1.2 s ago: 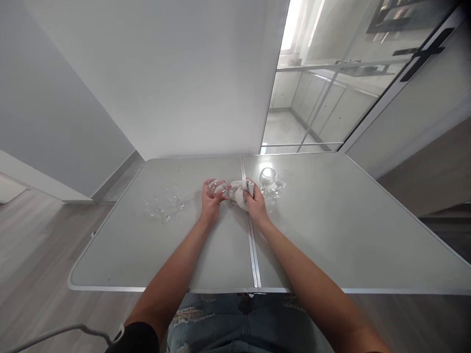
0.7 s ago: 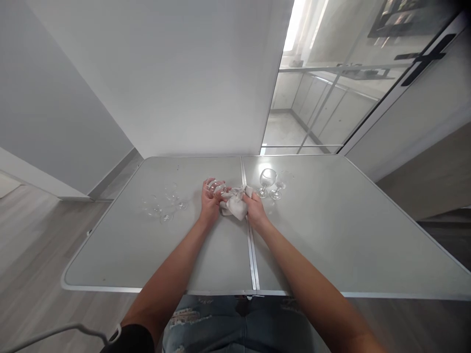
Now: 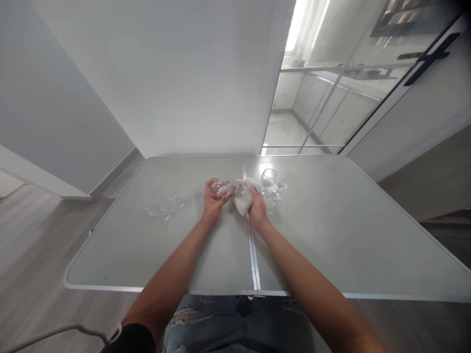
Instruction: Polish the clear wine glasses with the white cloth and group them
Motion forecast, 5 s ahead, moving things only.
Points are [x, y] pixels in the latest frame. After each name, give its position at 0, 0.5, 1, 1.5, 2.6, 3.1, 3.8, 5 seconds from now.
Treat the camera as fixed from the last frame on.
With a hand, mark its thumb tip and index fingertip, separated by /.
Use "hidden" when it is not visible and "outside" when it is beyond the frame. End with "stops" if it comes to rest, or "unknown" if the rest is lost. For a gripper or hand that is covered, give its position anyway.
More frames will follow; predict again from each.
white cloth: [244, 197] [246, 197] [247, 196] [244, 207] [260, 215] [301, 215] [296, 214] [287, 237]
clear wine glass: [223, 189] [225, 191] [226, 190] [227, 194] [265, 190] [307, 192] [296, 190] [295, 190]
left hand: [229, 196]/[218, 182] [232, 198]/[222, 183] [231, 197]/[221, 182] [224, 192]/[223, 181] [227, 188]/[231, 193] [234, 194]/[228, 203] [235, 194]/[229, 204] [235, 197]/[231, 206]
right hand: [252, 186]/[245, 184] [256, 185]/[248, 182] [257, 185]/[247, 183] [245, 196]/[242, 198] [253, 193]/[252, 197] [297, 198]/[297, 203] [290, 194]/[290, 197] [285, 209]/[295, 208]

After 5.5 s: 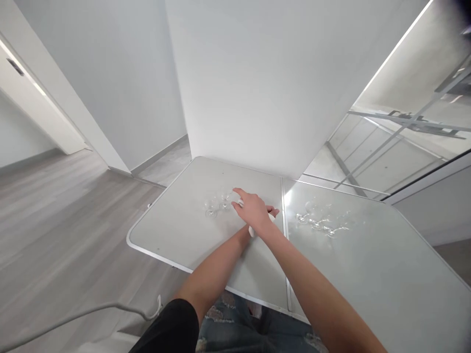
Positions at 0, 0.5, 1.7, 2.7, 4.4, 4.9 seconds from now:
white cloth: [252, 230] [264, 230] [284, 243] [300, 221] [297, 226] [290, 222]
clear wine glass: [238, 199] [259, 198] [265, 220] [290, 232] [288, 225] [289, 231]
right hand: [235, 204]/[233, 192] [258, 200]/[259, 203] [302, 230]/[295, 225] [311, 230]/[302, 226] [310, 222]/[292, 224] [286, 238]/[281, 224]

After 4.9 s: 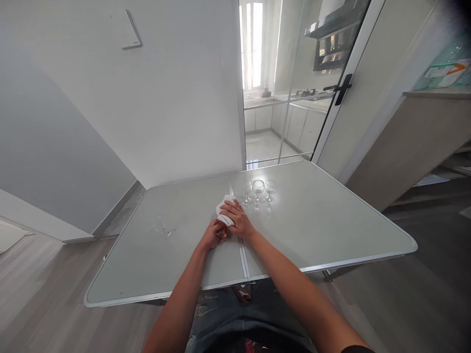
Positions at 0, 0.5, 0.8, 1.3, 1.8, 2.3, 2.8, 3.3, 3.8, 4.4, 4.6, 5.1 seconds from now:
white cloth: [224, 211] [236, 213] [230, 209] [224, 217] [232, 209] [230, 211] [228, 218] [238, 203] [234, 217] [238, 219] stops
clear wine glass: [226, 218] [234, 221] [232, 217] [227, 218] [232, 217] [227, 215] [229, 221] [231, 209] [231, 217] stops
left hand: [226, 222]/[224, 229] [230, 229]/[232, 234] [228, 225]/[230, 230] [229, 228]/[227, 232] [230, 225]/[231, 232] [227, 221]/[226, 227] [233, 228]/[230, 234] [227, 219]/[230, 224] [229, 223]/[229, 220] [224, 217]/[219, 219] [224, 218]/[217, 222] [226, 220]/[227, 219]
right hand: [225, 224]/[218, 216] [239, 204]/[236, 212] [238, 201]/[235, 205] [222, 223]/[218, 218] [237, 198]/[235, 203] [232, 211]/[228, 202] [225, 211]/[229, 215] [238, 197]/[237, 201] [235, 215]/[232, 202] [239, 221]/[228, 213] [236, 219]/[235, 201] [239, 221]/[235, 200]

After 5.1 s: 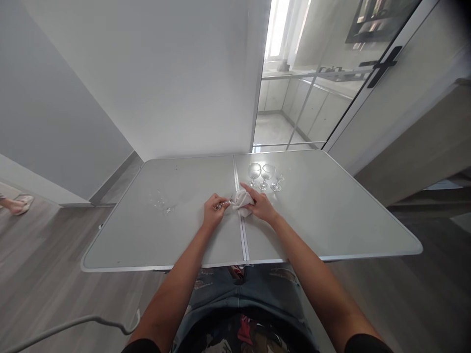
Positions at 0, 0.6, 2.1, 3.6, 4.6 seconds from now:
right hand: [243, 205]/[242, 183] [244, 209]/[240, 186] [253, 193]/[250, 179] stops

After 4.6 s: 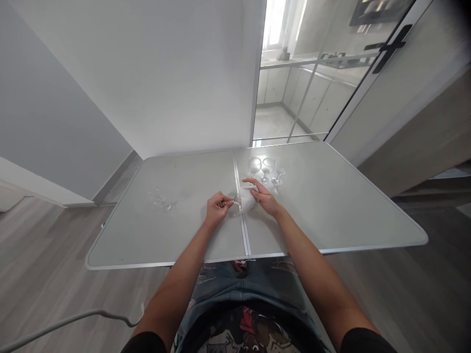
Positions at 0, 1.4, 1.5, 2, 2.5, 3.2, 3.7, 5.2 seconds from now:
white cloth: [247, 199] [229, 185] [230, 185] [230, 184] [231, 175] [236, 178] [228, 189] [225, 201]
clear wine glass: [238, 200] [230, 191] [231, 191] [227, 186] [227, 189] [224, 183] [222, 186] [213, 192]
left hand: [234, 201]/[233, 203] [228, 197]/[225, 203] [230, 198]/[226, 204] [221, 191]/[221, 196] [228, 196]/[225, 206] [224, 191]/[225, 202] [224, 193]/[223, 195] [212, 194]/[216, 186]
right hand: [251, 190]/[244, 182] [236, 207]/[228, 206] [236, 199]/[230, 197] [240, 179]/[230, 180] [221, 197]/[215, 193] [244, 166]/[234, 170] [235, 182]/[229, 191] [222, 200]/[223, 195]

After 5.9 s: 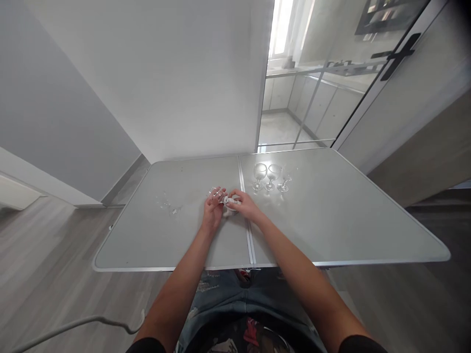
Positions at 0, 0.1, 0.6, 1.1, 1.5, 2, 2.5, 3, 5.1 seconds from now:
white cloth: [230, 205] [235, 212] [226, 200] [230, 212] [223, 206] [229, 204] [237, 209] [227, 203] [239, 197]
left hand: [217, 198]/[219, 189] [216, 199]/[220, 190] [216, 198]/[215, 189] [214, 198]/[216, 189] [214, 198]/[212, 187] [215, 199]/[216, 189] [215, 201]/[218, 189] [215, 197]/[216, 189] [228, 201]/[219, 192]
right hand: [227, 204]/[228, 200] [229, 201]/[230, 203] [229, 205]/[226, 206] [227, 205]/[230, 203] [225, 207]/[225, 208] [227, 207]/[227, 205] [229, 204]/[230, 206] [227, 206]/[226, 202] [242, 187]/[243, 189]

